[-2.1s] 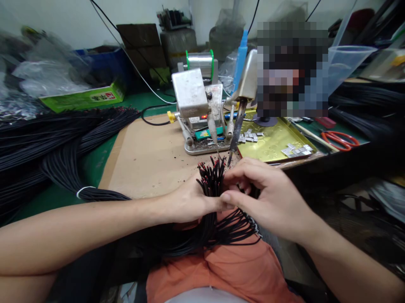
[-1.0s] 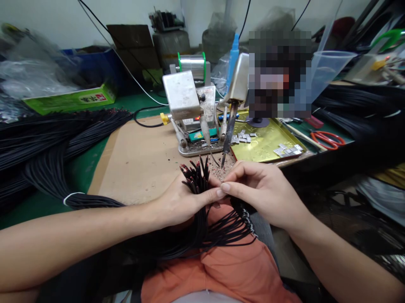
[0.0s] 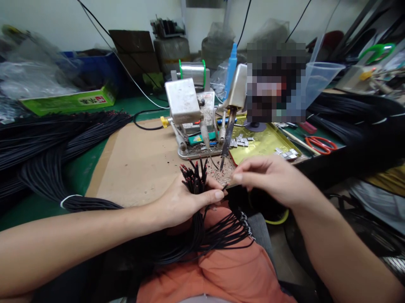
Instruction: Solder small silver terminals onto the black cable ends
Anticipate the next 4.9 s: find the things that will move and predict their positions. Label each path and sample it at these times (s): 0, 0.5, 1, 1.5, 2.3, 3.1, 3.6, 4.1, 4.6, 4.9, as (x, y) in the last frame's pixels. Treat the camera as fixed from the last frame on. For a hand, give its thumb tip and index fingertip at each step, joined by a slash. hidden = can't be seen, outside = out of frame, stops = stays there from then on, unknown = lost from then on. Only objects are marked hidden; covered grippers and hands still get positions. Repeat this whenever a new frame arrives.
small silver terminal: hidden hidden (251, 141) (241, 159) (224, 170) (224, 170) (223, 172) stops
left hand: (228, 193)/(225, 195) (229, 196)/(226, 192) (226, 194)/(224, 193) (220, 184)/(221, 179) (216, 179)/(216, 175) (217, 179)/(217, 176) stops
right hand: (233, 178)/(233, 181) (253, 142)/(250, 141) (256, 144)/(250, 144) (240, 161)/(241, 154) (224, 171)/(227, 167) (225, 170)/(228, 166) (224, 173)/(228, 168) stops

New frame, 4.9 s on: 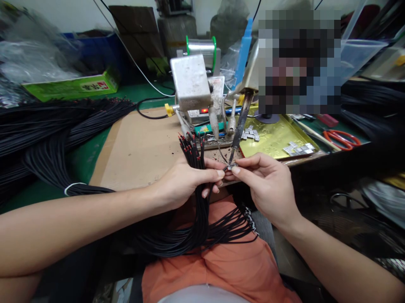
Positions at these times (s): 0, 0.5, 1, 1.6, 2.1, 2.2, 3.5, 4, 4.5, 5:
bundle of black cables: (202, 217) (202, 219) (204, 225) (209, 230) (205, 225) (205, 227) (203, 227) (203, 227) stops
left hand: (227, 175)/(226, 172) (227, 176)/(228, 173) (244, 193)/(232, 193) (244, 197)/(240, 212) (238, 180)/(240, 188) (241, 186)/(240, 188) (235, 184)/(236, 176) (237, 186)/(238, 180) (238, 191)/(233, 183) (235, 181)/(234, 179)
right hand: (234, 168)/(238, 164) (232, 169)/(239, 166) (251, 196)/(251, 198) (233, 182)/(234, 182) (256, 189)/(259, 192) (252, 187)/(255, 191) (244, 172)/(243, 169) (240, 178)/(237, 177) (260, 141)/(258, 137) (267, 125)/(262, 130)

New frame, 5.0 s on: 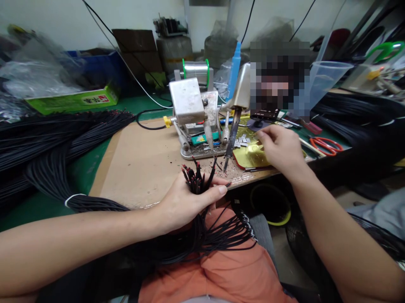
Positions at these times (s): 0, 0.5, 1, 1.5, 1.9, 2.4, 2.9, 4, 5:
bundle of black cables: (199, 231) (199, 223) (198, 222) (198, 222) (199, 222) (199, 222) (199, 222) (198, 223) (205, 226)
left hand: (229, 188)/(229, 186) (223, 179)/(223, 176) (222, 177)/(221, 176) (219, 175)/(220, 176) (220, 175)/(221, 178) (219, 175)/(220, 176) (220, 177)/(221, 177) (222, 178)/(222, 176) (231, 189)/(229, 198)
right hand: (258, 134)/(254, 139) (231, 173)/(233, 166) (228, 174)/(231, 168) (229, 173)/(232, 167) (229, 173)/(232, 167) (229, 173)/(232, 167) (228, 174)/(232, 168) (228, 176)/(231, 172) (237, 193)/(234, 193)

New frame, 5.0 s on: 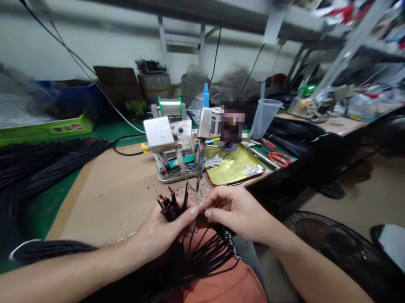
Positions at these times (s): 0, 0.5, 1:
bundle of black cables: (178, 251) (176, 231) (161, 282)
left hand: (201, 209)/(201, 218) (208, 239)/(202, 251) (209, 240)/(207, 242)

